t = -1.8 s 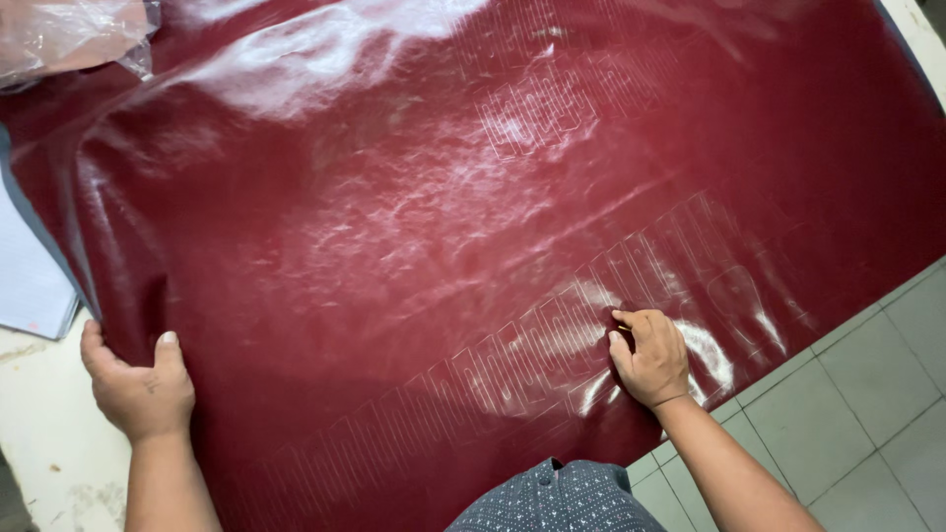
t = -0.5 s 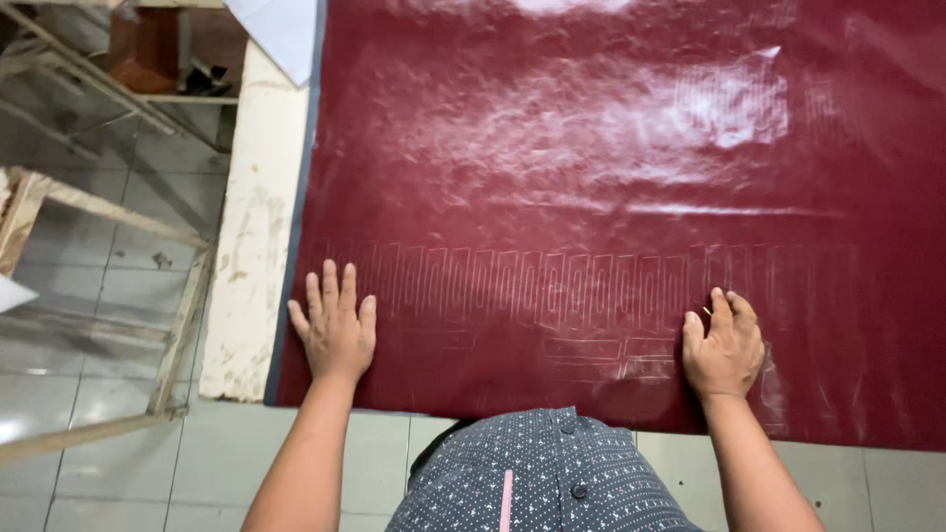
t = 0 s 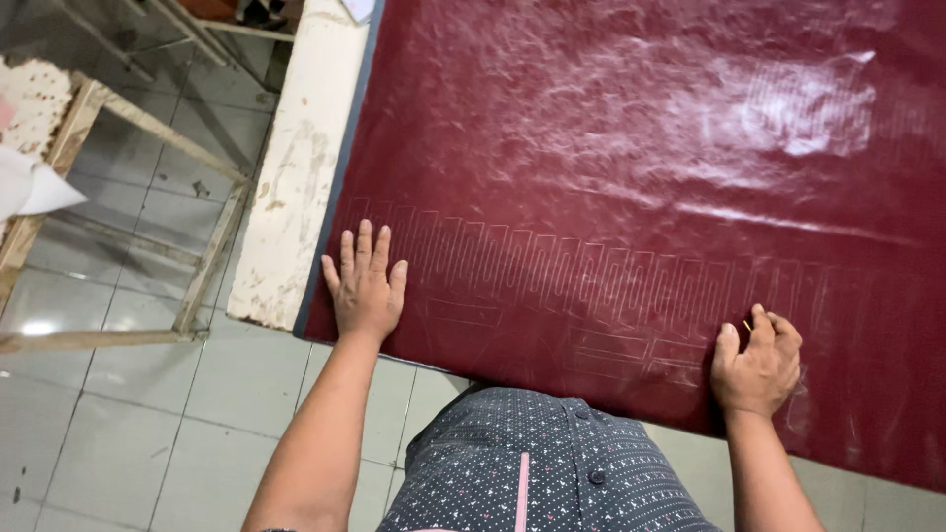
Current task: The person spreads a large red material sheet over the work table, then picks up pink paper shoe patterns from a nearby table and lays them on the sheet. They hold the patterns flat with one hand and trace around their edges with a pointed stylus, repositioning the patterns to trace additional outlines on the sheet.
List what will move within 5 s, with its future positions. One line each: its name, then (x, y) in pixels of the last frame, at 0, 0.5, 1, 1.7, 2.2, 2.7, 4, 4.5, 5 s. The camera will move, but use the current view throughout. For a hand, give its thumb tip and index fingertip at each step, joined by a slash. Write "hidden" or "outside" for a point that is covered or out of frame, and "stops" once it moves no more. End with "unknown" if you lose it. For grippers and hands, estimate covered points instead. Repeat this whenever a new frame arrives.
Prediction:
thin yellow stylus: (746, 325) (722, 320) (665, 327) (358, 244) (139, 185) hidden outside outside outside
left hand: (403, 263)/(384, 228) (373, 259)/(333, 222) (324, 260)/(290, 226) (108, 259)/(110, 216) outside outside outside outside outside
right hand: (723, 318)/(756, 300) (698, 316)/(729, 301) (651, 328)/(677, 307) (194, 223)/(207, 199) (132, 191)/(139, 171) outside outside outside outside

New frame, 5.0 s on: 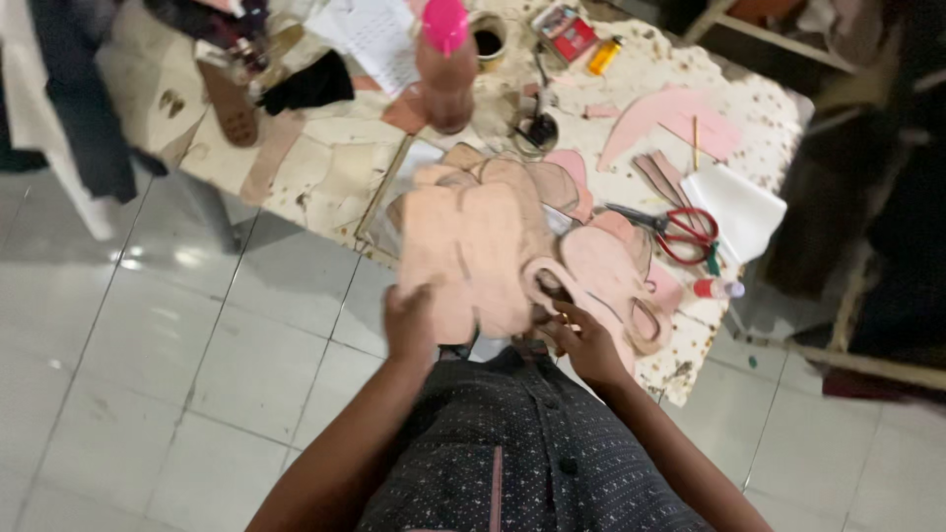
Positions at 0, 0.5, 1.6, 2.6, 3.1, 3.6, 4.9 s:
thin yellow stylus: (666, 350) (656, 336) hidden hidden hidden (596, 289) hidden
pink printed double-sole pattern: hidden hidden hidden (640, 225) (640, 225) (582, 240) (679, 373)
plain tan double-sole pattern: (466, 259) (420, 260) (408, 271) (379, 263) (374, 260) (331, 248) (346, 252)
double-sole pattern with oval holes: (599, 291) (587, 298) (602, 289) (436, 260) (439, 252) (402, 242) (422, 239)
worn brown pointed double-sole pattern: hidden hidden hidden (593, 277) (513, 319) (443, 328) (470, 330)
left hand: (429, 287)/(410, 282) (405, 292)/(407, 278) (399, 309)/(401, 285) (415, 281)/(424, 269) (412, 276)/(423, 273) (367, 272)/(369, 255) (394, 290)/(410, 290)
right hand: (557, 325)/(559, 306) (620, 324)/(665, 315) (657, 319)/(668, 317) (620, 268)/(632, 260) (527, 342)/(524, 347) (560, 298)/(600, 283) (666, 426)/(682, 404)

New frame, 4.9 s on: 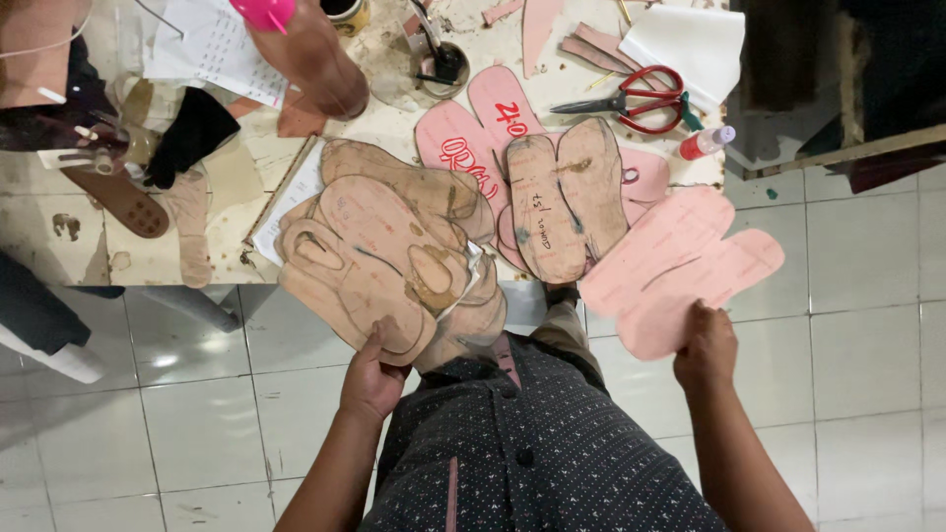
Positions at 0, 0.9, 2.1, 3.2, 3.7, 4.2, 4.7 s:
thin yellow stylus: hidden hidden (520, 251) (459, 206) hidden hidden hidden
pink printed double-sole pattern: (680, 270) (720, 296) (667, 229) stops
plain tan double-sole pattern: (328, 293) (357, 276) (323, 275) (314, 222) (292, 229) (413, 166) (462, 98)
double-sole pattern with oval holes: (375, 263) (394, 229) (342, 224) (423, 109) stops
worn brown pointed double-sole pattern: (466, 322) (500, 282) (484, 310) (456, 316) (445, 326) (442, 323) (437, 327)
tan double-sole pattern marked 38: hidden hidden hidden (118, 193) (118, 193) (118, 193) (236, 199)
brown double-sole pattern marked 35: (409, 185) (409, 185) (409, 185) (409, 185) (304, 138) (479, 69) (559, 40)
left hand: (374, 323)/(392, 313) (422, 296)/(440, 300) (382, 302)/(396, 288) (362, 297)/(389, 288) (359, 315)/(374, 306) (392, 301)/(397, 298) (371, 303)/(379, 292)
right hand: (689, 325)/(696, 297) (730, 337)/(724, 337) (530, 255)/(526, 239) (443, 232)/(462, 177) (424, 212)/(433, 212) (566, 188)/(561, 188) (467, 240)/(470, 205)

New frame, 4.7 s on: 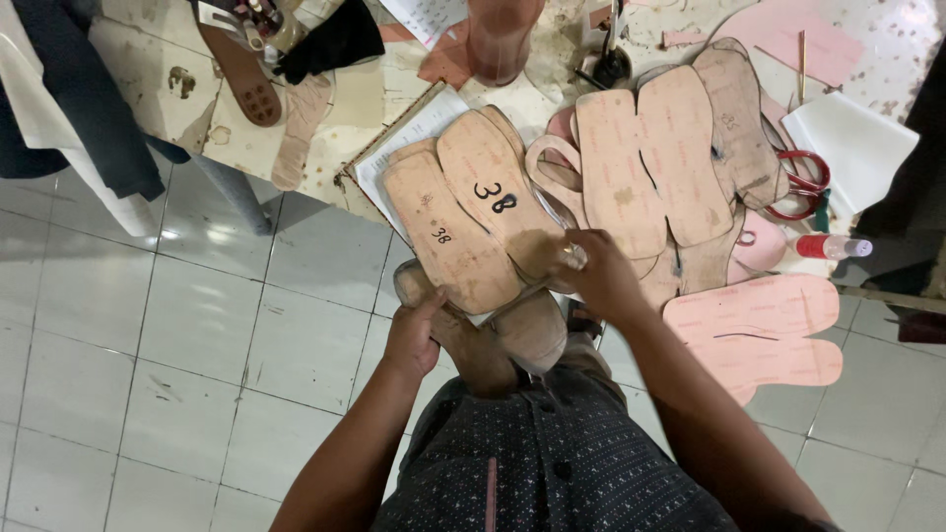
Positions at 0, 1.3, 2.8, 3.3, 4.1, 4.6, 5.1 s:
thin yellow stylus: hidden hidden (579, 271) (579, 301) (579, 367) hidden hidden
pink printed double-sole pattern: (754, 332) (754, 332) (754, 332) (754, 332) (754, 332) (754, 332) (729, 364)
worn brown pointed double-sole pattern: (491, 335) (486, 338) (481, 302) (468, 325) (487, 304) (496, 229) (515, 234)
tan double-sole pattern marked 38: (473, 210) (630, 158) (608, 160) stops
left hand: (441, 290)/(447, 280) (431, 299)/(437, 292) (416, 308)/(423, 297) (400, 329)/(423, 322) (443, 333)/(436, 294) (443, 242)/(441, 225) (517, 302)/(521, 298)
right hand: (555, 269)/(570, 236) (676, 226)/(692, 202) (556, 273)/(559, 272) (534, 353)/(538, 353) (578, 388)/(577, 375) (754, 374)/(785, 363) (806, 398)/(822, 400)

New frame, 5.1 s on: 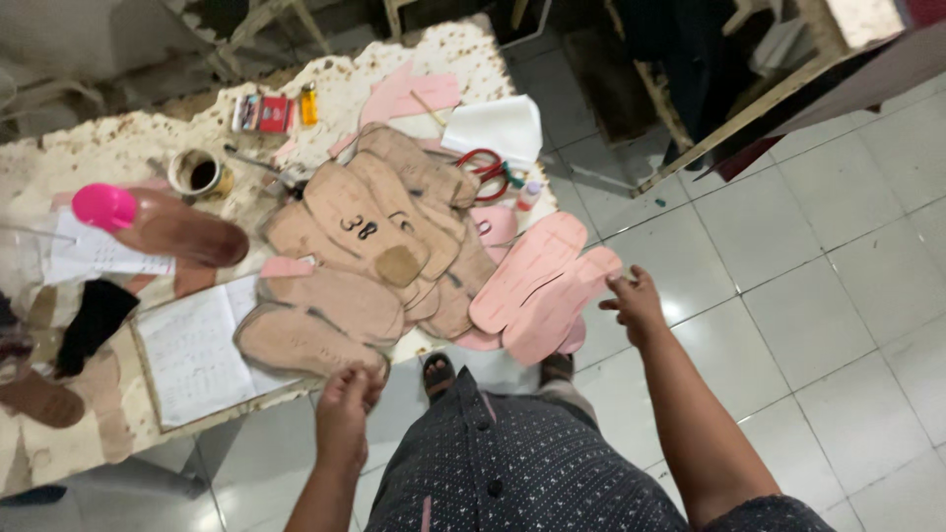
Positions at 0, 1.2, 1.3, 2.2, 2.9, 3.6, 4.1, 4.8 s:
pink printed double-sole pattern: (545, 288) (879, 136) (916, 93) outside outside outside outside outside
left hand: (360, 367)/(367, 361) (745, 168)/(736, 160) (792, 115)/(788, 104) outside outside outside outside outside
right hand: (607, 270)/(630, 261) outside outside outside outside outside stops

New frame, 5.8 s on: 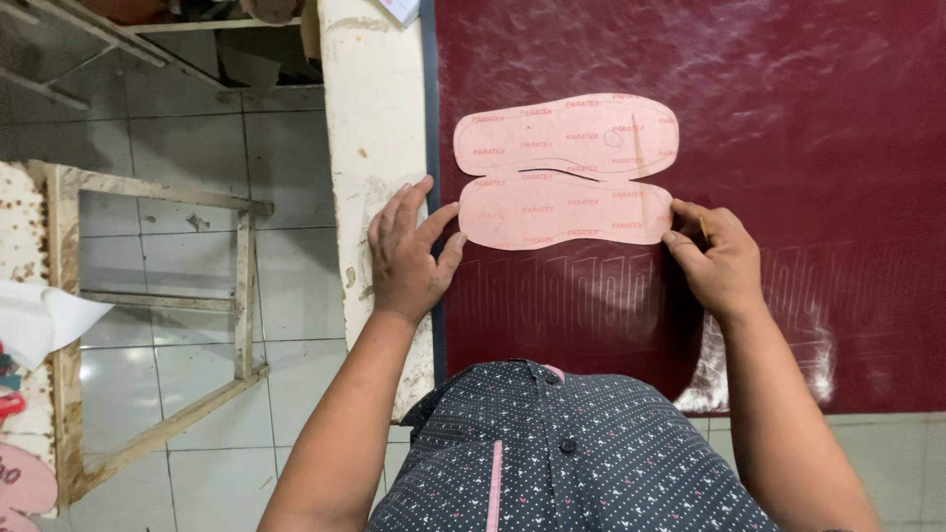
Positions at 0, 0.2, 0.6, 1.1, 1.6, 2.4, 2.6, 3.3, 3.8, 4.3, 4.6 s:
thin yellow stylus: hidden hidden hidden hidden hidden (694, 221) (702, 216) (695, 60) (696, 68) outside outside
pink printed double-sole pattern: (566, 171) (563, 173) (561, 174) (561, 174) (561, 174) (562, 175) (567, 177) (561, 27) (558, 28) outside outside
left hand: (463, 239)/(456, 211) (462, 239)/(455, 212) (462, 242)/(454, 214) (462, 240)/(453, 214) (462, 242)/(453, 216) (461, 240)/(454, 215) (461, 240)/(456, 215) (462, 243)/(451, 208) (449, 6)/outside (452, 15)/outside (461, 19)/outside
right hand: (670, 237)/(676, 204) (671, 237)/(677, 206) (667, 238)/(674, 207) (667, 238)/(673, 208) (666, 238)/(673, 207) (664, 238)/(673, 207) (669, 230)/(679, 206) (667, 66)/(683, 51) (665, 74)/(678, 63) outside outside

